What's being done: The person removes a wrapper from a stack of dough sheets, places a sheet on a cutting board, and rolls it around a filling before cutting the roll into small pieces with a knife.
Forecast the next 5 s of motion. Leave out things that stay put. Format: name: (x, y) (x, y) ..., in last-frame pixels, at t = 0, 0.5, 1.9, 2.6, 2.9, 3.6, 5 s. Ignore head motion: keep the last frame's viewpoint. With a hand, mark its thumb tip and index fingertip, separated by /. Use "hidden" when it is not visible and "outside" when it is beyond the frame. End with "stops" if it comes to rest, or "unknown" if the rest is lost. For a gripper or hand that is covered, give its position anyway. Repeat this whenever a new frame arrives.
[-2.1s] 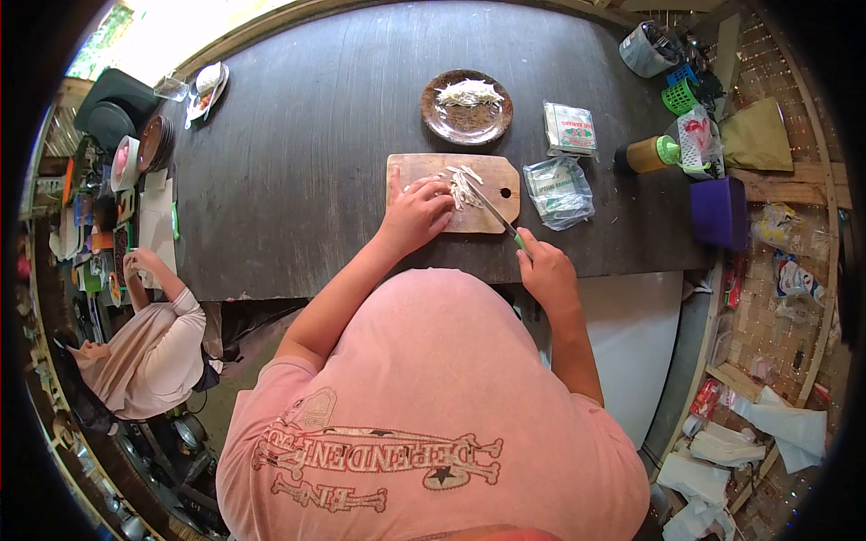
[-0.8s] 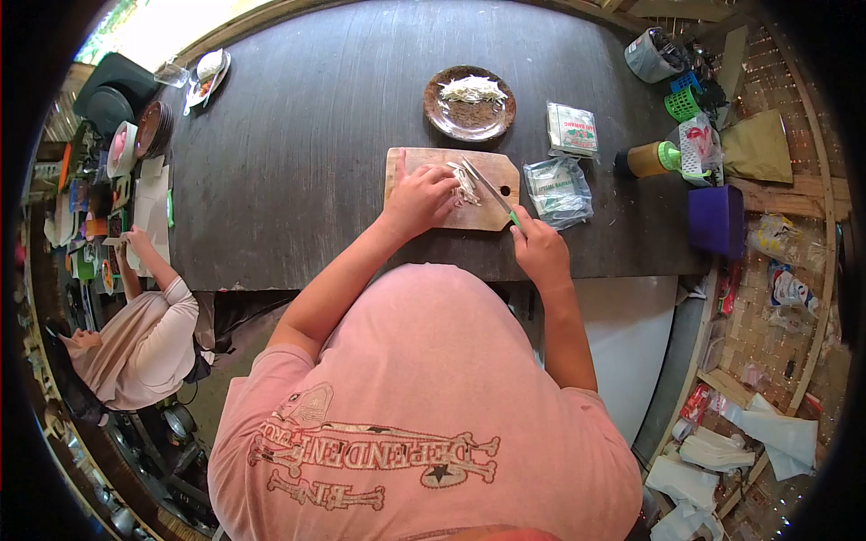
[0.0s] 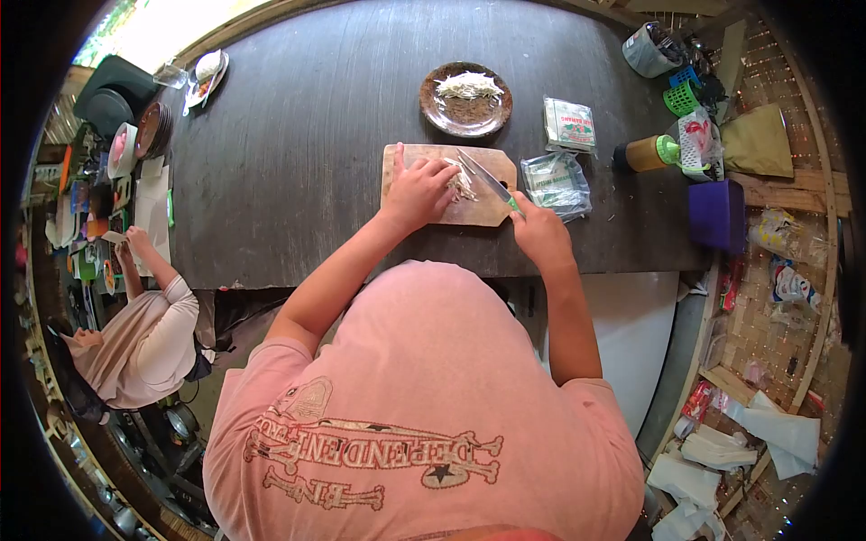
green-handled knife: (494, 185) (492, 187) (514, 195) (494, 197) (469, 212) (496, 227) (498, 218)
rolled white dough sheet: hidden hidden hidden (414, 192) (414, 189) (416, 183) (434, 192)
left hand: (452, 191)/(458, 169) (458, 186)/(466, 163) (447, 190)/(457, 164) (416, 205)/(415, 182) (412, 200)/(411, 182) (414, 186)/(416, 176) (430, 198)/(430, 184)
right hand: (514, 212)/(515, 191) (510, 215)/(512, 194) (526, 225)/(530, 200) (508, 229)/(511, 203) (486, 245)/(488, 218) (512, 259)/(514, 234) (523, 246)/(519, 218)

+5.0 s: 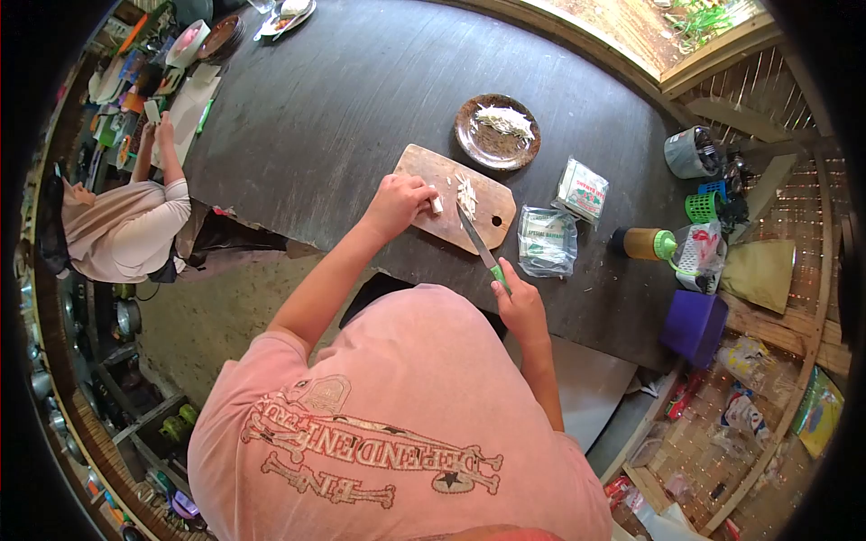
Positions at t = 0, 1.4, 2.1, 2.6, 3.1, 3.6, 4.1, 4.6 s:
green-handled knife: (480, 248) (457, 236) (463, 236) (458, 232) (453, 235) (450, 235) stops
right hand: (493, 281)/(500, 255) (462, 272)/(475, 252) (466, 271)/(479, 252) (462, 269)/(474, 248) (459, 271)/(469, 248) stops

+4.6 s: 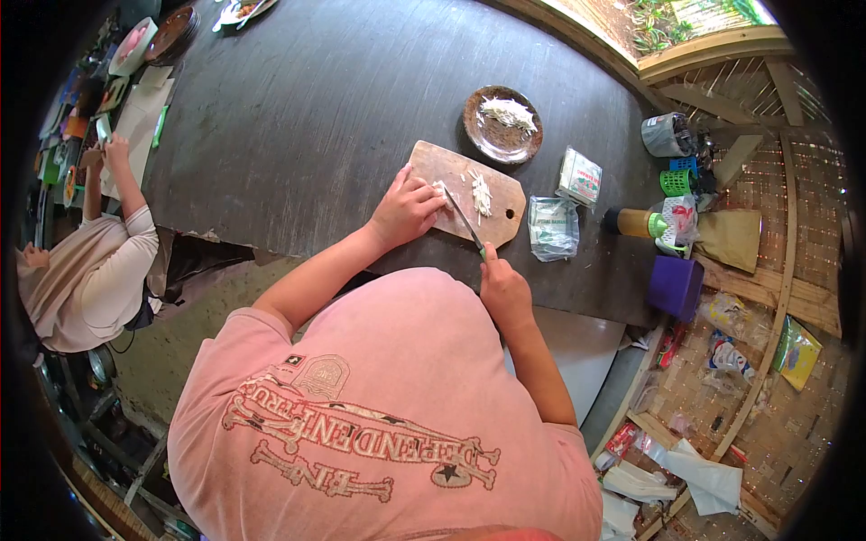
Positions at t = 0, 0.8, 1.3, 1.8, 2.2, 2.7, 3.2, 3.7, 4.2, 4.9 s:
right hand: (481, 265)/(487, 241) (476, 259)/(481, 235) (482, 248)/(490, 223) (478, 253)/(486, 229) (482, 246)/(487, 226) (480, 250)/(489, 228) (473, 247)/(480, 224) (482, 254)/(490, 231) (474, 258)/(481, 233) (468, 248)/(472, 224)

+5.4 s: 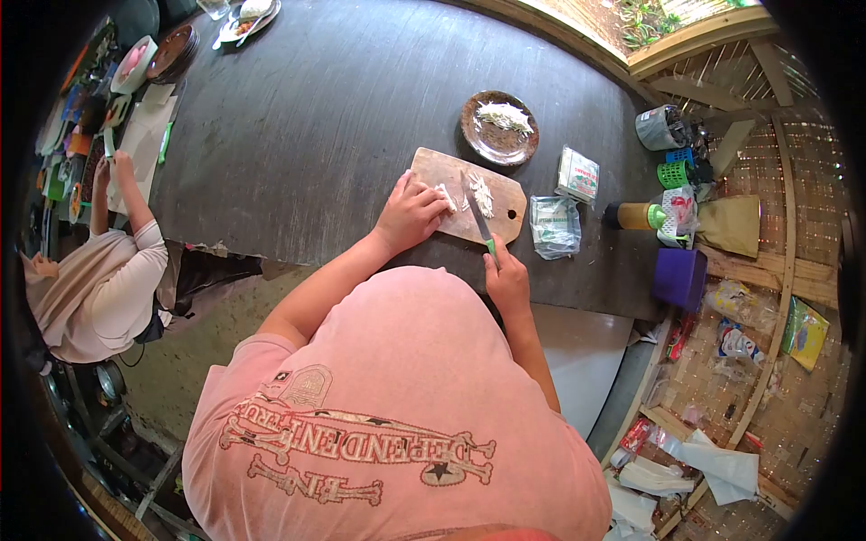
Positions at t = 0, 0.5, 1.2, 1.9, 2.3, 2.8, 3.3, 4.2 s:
green-handled knife: (480, 220) (467, 222) (467, 221) (463, 216) (487, 219) (469, 224) (468, 223) (461, 217)
right hand: (487, 252)/(493, 229) (480, 256)/(483, 233) (483, 254)/(483, 230) (472, 242)/(476, 219) (489, 248)/(494, 228) (482, 257)/(485, 234) (482, 256)/(485, 233) (474, 248)/(476, 226)

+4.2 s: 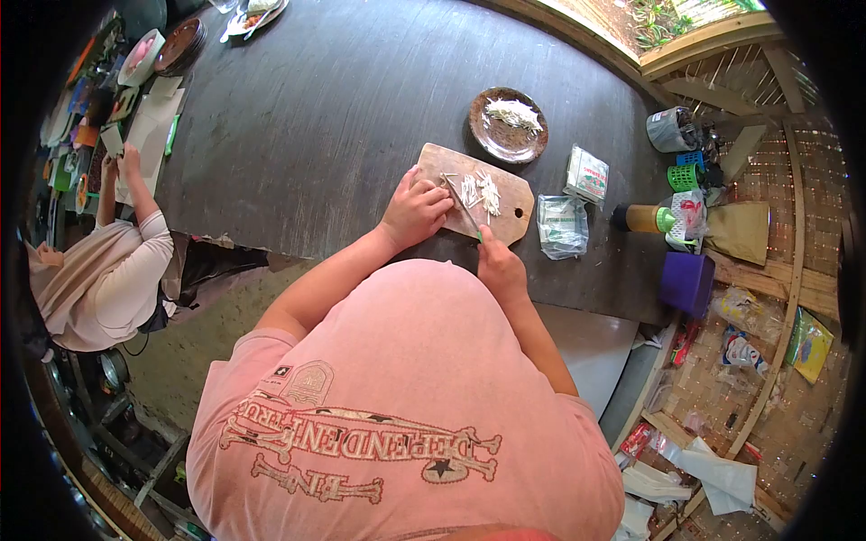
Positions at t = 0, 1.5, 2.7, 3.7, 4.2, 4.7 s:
green-handled knife: (467, 214) (473, 224) (473, 217) (482, 221) (495, 226) (475, 217)
right hand: (479, 246)/(482, 223) (484, 260)/(490, 236) (481, 244)/(485, 224) (494, 249)/(498, 230) (506, 259)/(511, 240) (490, 249)/(494, 228)

